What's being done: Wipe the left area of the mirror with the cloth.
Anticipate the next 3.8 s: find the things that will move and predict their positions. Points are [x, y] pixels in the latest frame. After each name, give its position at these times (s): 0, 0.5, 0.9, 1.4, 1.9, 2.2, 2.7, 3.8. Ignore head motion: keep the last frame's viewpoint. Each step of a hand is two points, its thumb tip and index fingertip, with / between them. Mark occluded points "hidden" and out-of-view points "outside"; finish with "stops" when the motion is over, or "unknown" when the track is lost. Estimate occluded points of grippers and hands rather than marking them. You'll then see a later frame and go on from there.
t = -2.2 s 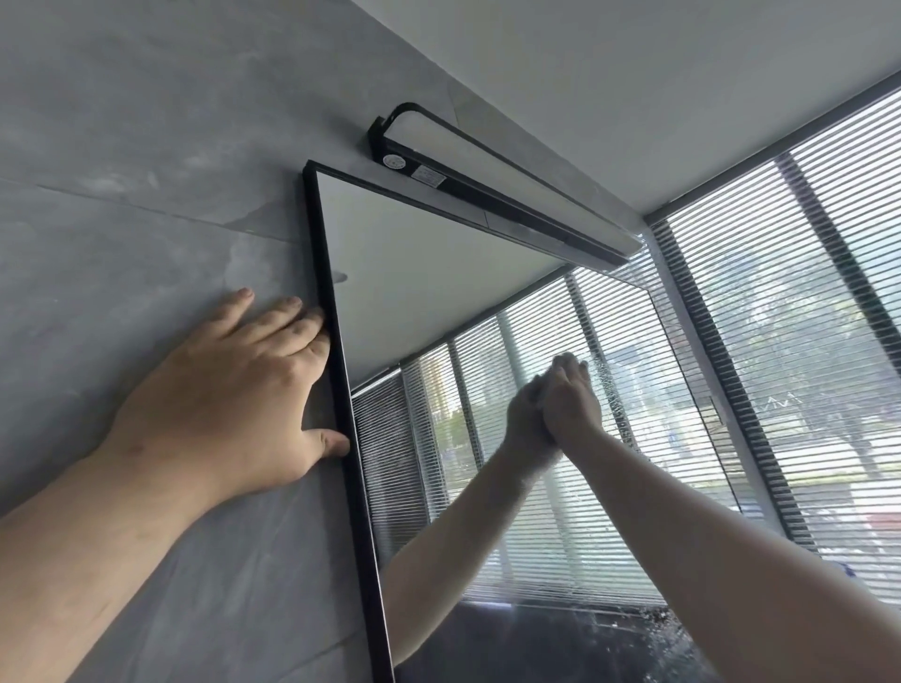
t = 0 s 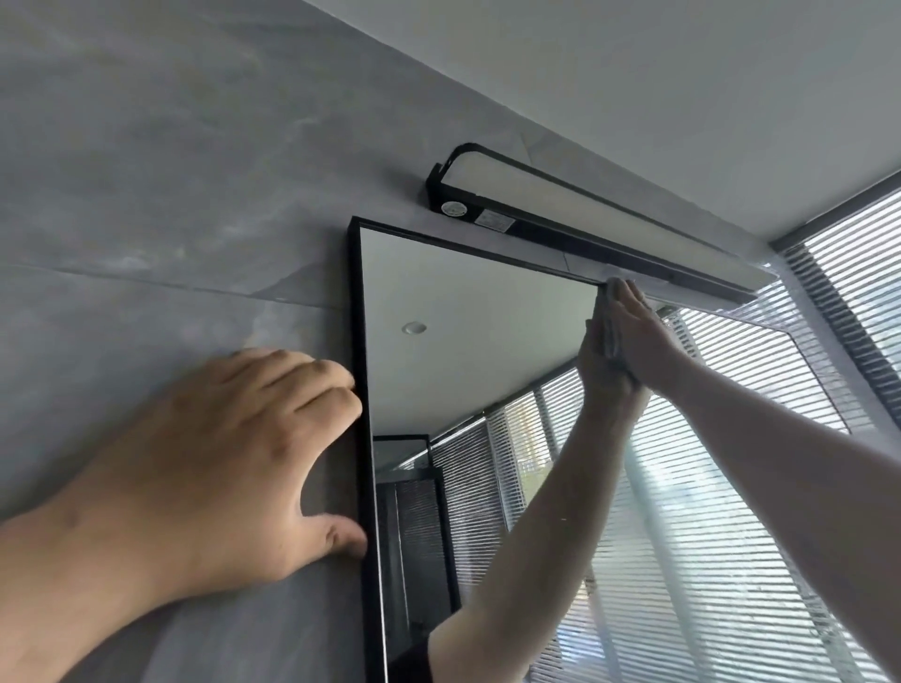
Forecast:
light gray cloth: [610, 318] [492, 414] [519, 400] [441, 585] [410, 489] outside [580, 604] [655, 659]
left hand: [368, 534]/[335, 420] [370, 532]/[327, 430] [368, 540]/[323, 442] [350, 553]/[324, 452] [348, 572]/[328, 457] [362, 643]/[327, 449] [393, 634]/[358, 412] [393, 643]/[362, 424]
right hand: [599, 299]/[610, 280] [510, 437]/[491, 367] [520, 400]/[518, 340] [476, 645]/[442, 536] [420, 487]/[413, 410] outside/[429, 628] [639, 609]/[626, 539] [667, 653]/[665, 588]

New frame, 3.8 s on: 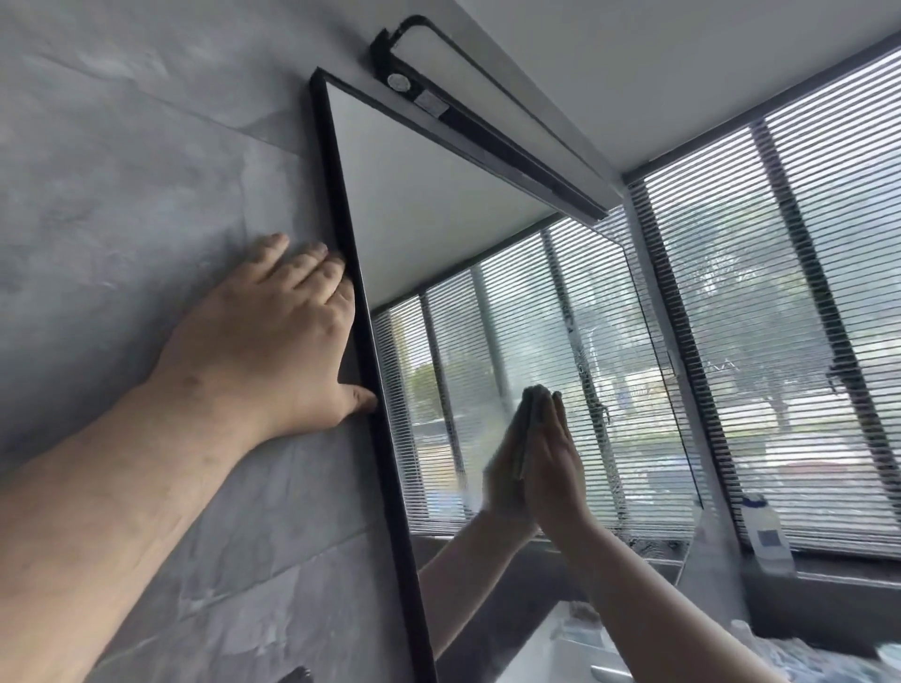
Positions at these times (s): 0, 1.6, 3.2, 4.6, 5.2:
light gray cloth: [527, 427] [538, 521] [506, 340] [588, 499] [607, 594]
left hand: [391, 392]/[347, 258] [359, 418]/[317, 326] [395, 453]/[320, 335] [405, 504]/[327, 361] [412, 511]/[334, 367]
right hand: [535, 418]/[535, 391] [550, 532]/[558, 476] [509, 337]/[514, 306] [595, 495]/[586, 474] [612, 582]/[596, 548]

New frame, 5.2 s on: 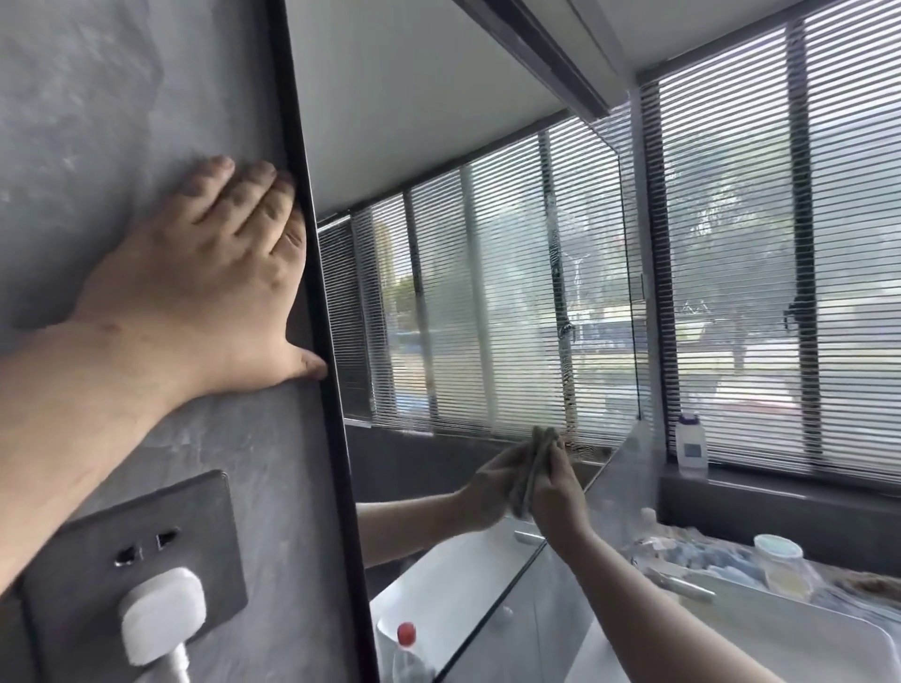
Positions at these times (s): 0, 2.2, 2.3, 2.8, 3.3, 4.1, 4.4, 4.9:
light gray cloth: [532, 469] [515, 544] [496, 569] [507, 529] [389, 652] [395, 619] [374, 482] [403, 445]
left hand: [339, 357]/[267, 209] [315, 360]/[275, 211] [325, 364]/[279, 208] [335, 361]/[282, 203] [329, 361]/[285, 212] [326, 362]/[286, 217] [324, 362]/[286, 218] [332, 361]/[291, 218]
right hand: [538, 459]/[530, 433] [513, 559]/[529, 513] [488, 587]/[506, 543] [507, 541]/[523, 503] outside/[396, 643] [392, 671]/[381, 633] [382, 518]/[372, 476] [411, 471]/[410, 427]

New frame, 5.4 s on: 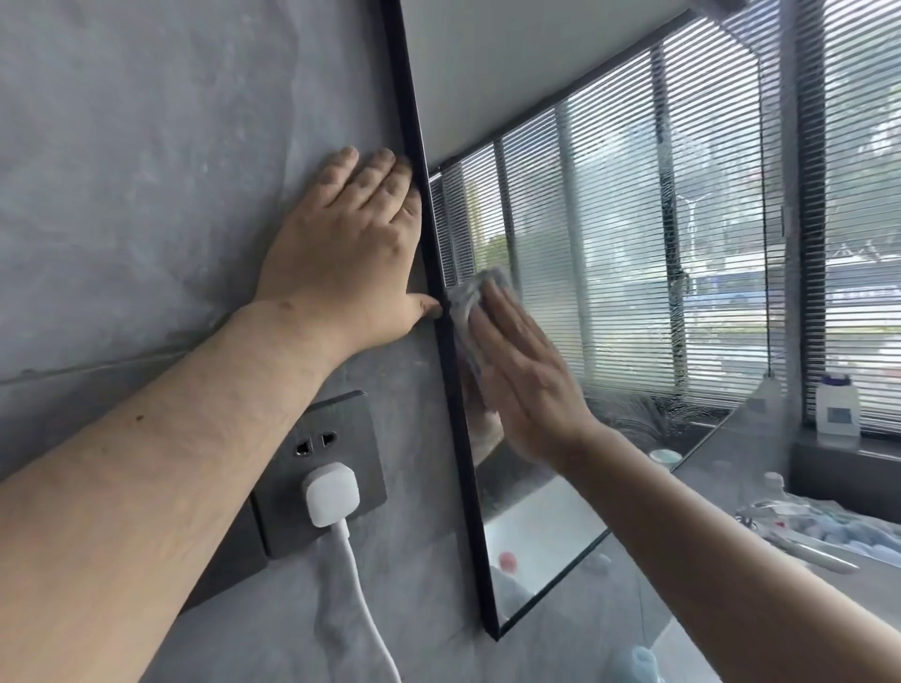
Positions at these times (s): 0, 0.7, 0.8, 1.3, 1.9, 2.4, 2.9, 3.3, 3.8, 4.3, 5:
light gray cloth: [469, 314] [479, 444] [471, 428] [503, 539] [515, 594] [571, 516] [530, 490] [584, 452] [498, 429] [630, 447] [472, 417]
left hand: [439, 303]/[403, 176] [438, 302]/[402, 173] [436, 302]/[401, 179] [467, 395]/[420, 244] [468, 398]/[414, 251] [466, 399]/[414, 256] [464, 400]/[411, 257] stops
right hand: [485, 349]/[476, 300] [486, 451]/[476, 404] [483, 431]/[478, 381] [502, 576]/[495, 512] [510, 636]/[510, 579] [573, 519]/[591, 471] [544, 493]/[540, 486] [606, 448]/[601, 431] [511, 432]/[512, 426] [651, 423]/[646, 435] [476, 435]/[475, 420]

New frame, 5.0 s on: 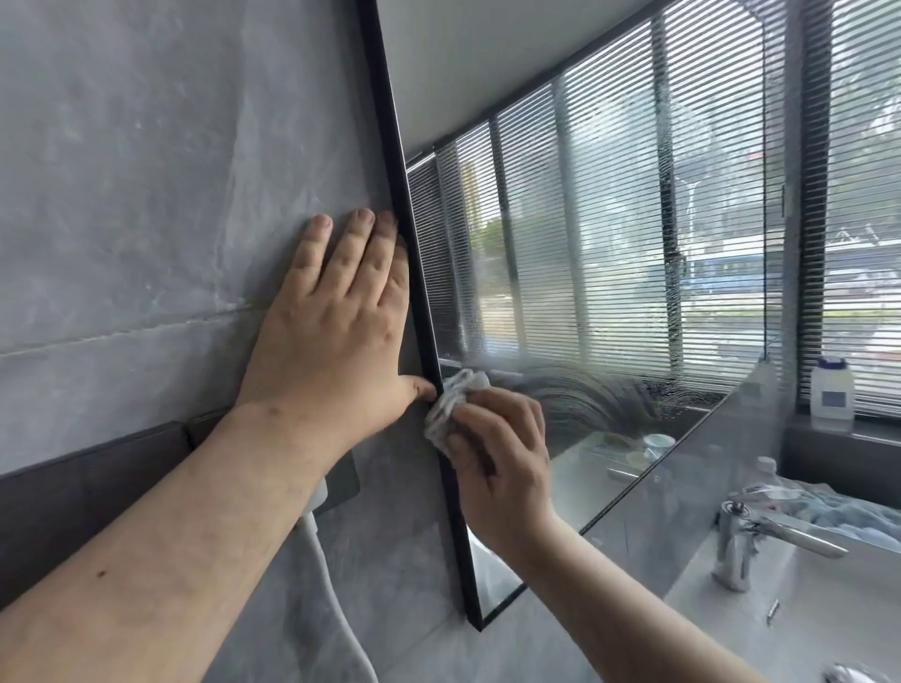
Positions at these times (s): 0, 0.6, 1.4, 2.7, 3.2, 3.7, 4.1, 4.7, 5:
light gray cloth: [452, 403] [475, 292] [424, 205] [436, 178] [437, 118] [438, 152] [433, 149] outside outside
left hand: [436, 383]/[386, 231] [431, 388]/[378, 239] [415, 281]/[340, 106] [433, 223]/[350, 13] [423, 212]/[340, 5] [426, 222]/[351, 11] [417, 197]/[353, 5] [423, 174]/outside [425, 175]/outside
right hand: [456, 422]/[455, 406] [493, 292]/[490, 287] [438, 209]/[433, 214] [443, 189]/[442, 150] [443, 104]/[443, 88] [446, 156]/[449, 141] [438, 149]/[443, 140] outside outside

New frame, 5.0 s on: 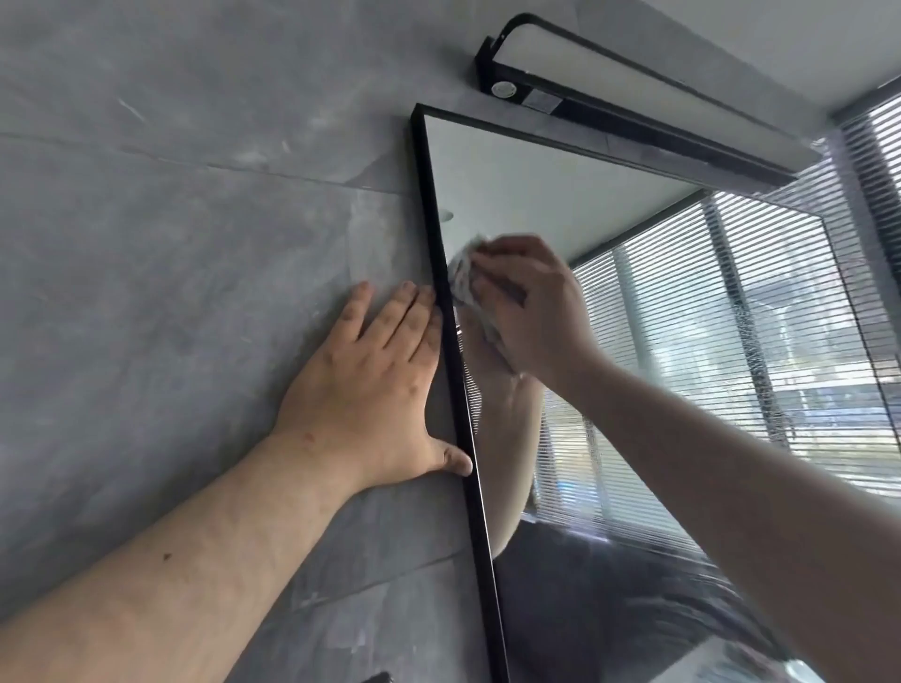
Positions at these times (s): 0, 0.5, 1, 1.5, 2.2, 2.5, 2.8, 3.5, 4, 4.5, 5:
light gray cloth: [467, 279] [476, 383] [443, 182] [535, 166] [475, 473] [484, 333] [491, 390] [535, 516] [661, 455] [644, 389] [575, 359]
left hand: [492, 457]/[435, 292] [455, 364]/[403, 246] [463, 347]/[417, 202] [462, 347]/[417, 206] [461, 349]/[410, 214] [463, 349]/[408, 217] [459, 373]/[410, 258] [472, 436]/[411, 296] [472, 435]/[408, 307] [469, 431]/[402, 313] [466, 431]/[402, 313]
right hand: [473, 283]/[469, 262] [488, 391]/[478, 374] [449, 181]/[449, 170] [543, 139]/[543, 138] [485, 475]/[476, 456] [496, 334]/[489, 315] [512, 397]/[504, 378] [561, 522]/[548, 498] [676, 439]/[669, 433] [655, 389]/[648, 380] [585, 364]/[572, 356]

